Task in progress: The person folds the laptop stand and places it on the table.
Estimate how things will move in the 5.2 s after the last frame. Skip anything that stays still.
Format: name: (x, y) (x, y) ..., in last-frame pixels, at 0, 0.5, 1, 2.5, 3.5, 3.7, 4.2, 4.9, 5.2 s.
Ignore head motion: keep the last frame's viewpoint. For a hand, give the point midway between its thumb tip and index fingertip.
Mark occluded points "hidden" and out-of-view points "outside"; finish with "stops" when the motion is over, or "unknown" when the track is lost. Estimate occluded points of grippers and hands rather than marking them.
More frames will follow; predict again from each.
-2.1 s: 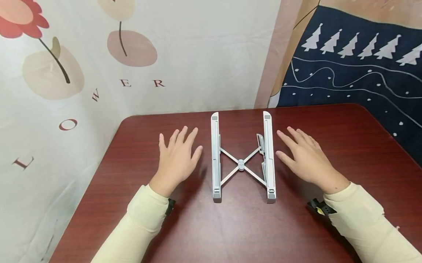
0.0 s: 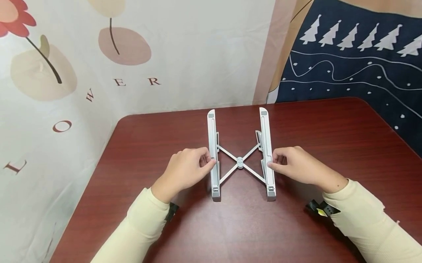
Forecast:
left hand: (206, 164) (204, 171) (205, 184) (206, 186) (206, 186) (207, 187) (207, 186) (210, 188) (211, 189)

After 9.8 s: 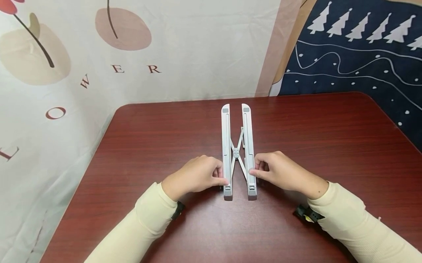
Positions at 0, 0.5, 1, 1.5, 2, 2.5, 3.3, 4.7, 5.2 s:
left hand: (217, 183) (218, 183) (219, 184) (220, 185) (222, 186) (223, 187) stops
right hand: (248, 173) (248, 173) (248, 173) (247, 174) (245, 175) (244, 176) stops

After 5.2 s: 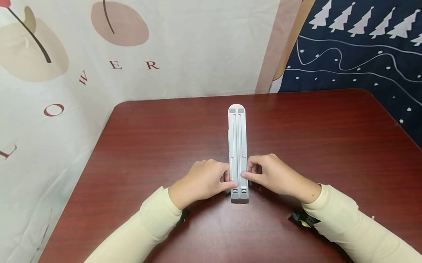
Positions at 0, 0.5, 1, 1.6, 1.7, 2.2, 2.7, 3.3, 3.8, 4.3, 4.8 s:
left hand: (225, 186) (226, 182) (227, 181) (227, 182) (227, 182) (228, 183) (227, 183) (227, 183) (219, 181) (213, 178) (210, 174)
right hand: (241, 176) (240, 176) (243, 168) (248, 105) (245, 101) (236, 101) (231, 105) (233, 106) (238, 106) (242, 107) (247, 107)

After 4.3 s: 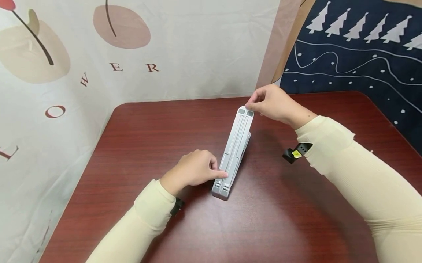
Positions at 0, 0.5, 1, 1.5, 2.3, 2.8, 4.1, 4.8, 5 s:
left hand: (214, 177) (211, 174) (209, 171) (207, 168) (215, 158) stops
right hand: (242, 108) (247, 108) (252, 110) (256, 112) (257, 112) (260, 119) (255, 142) stops

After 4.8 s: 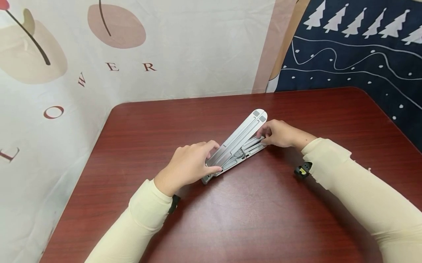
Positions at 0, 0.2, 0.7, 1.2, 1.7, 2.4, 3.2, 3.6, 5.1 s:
left hand: (214, 160) (214, 160) (214, 160) (215, 160) (214, 158) (211, 152) (209, 146) (210, 141) (213, 133)
right hand: (255, 141) (256, 142) (258, 144) (259, 145) (262, 148) (265, 155) (264, 162) (262, 167) (254, 176)

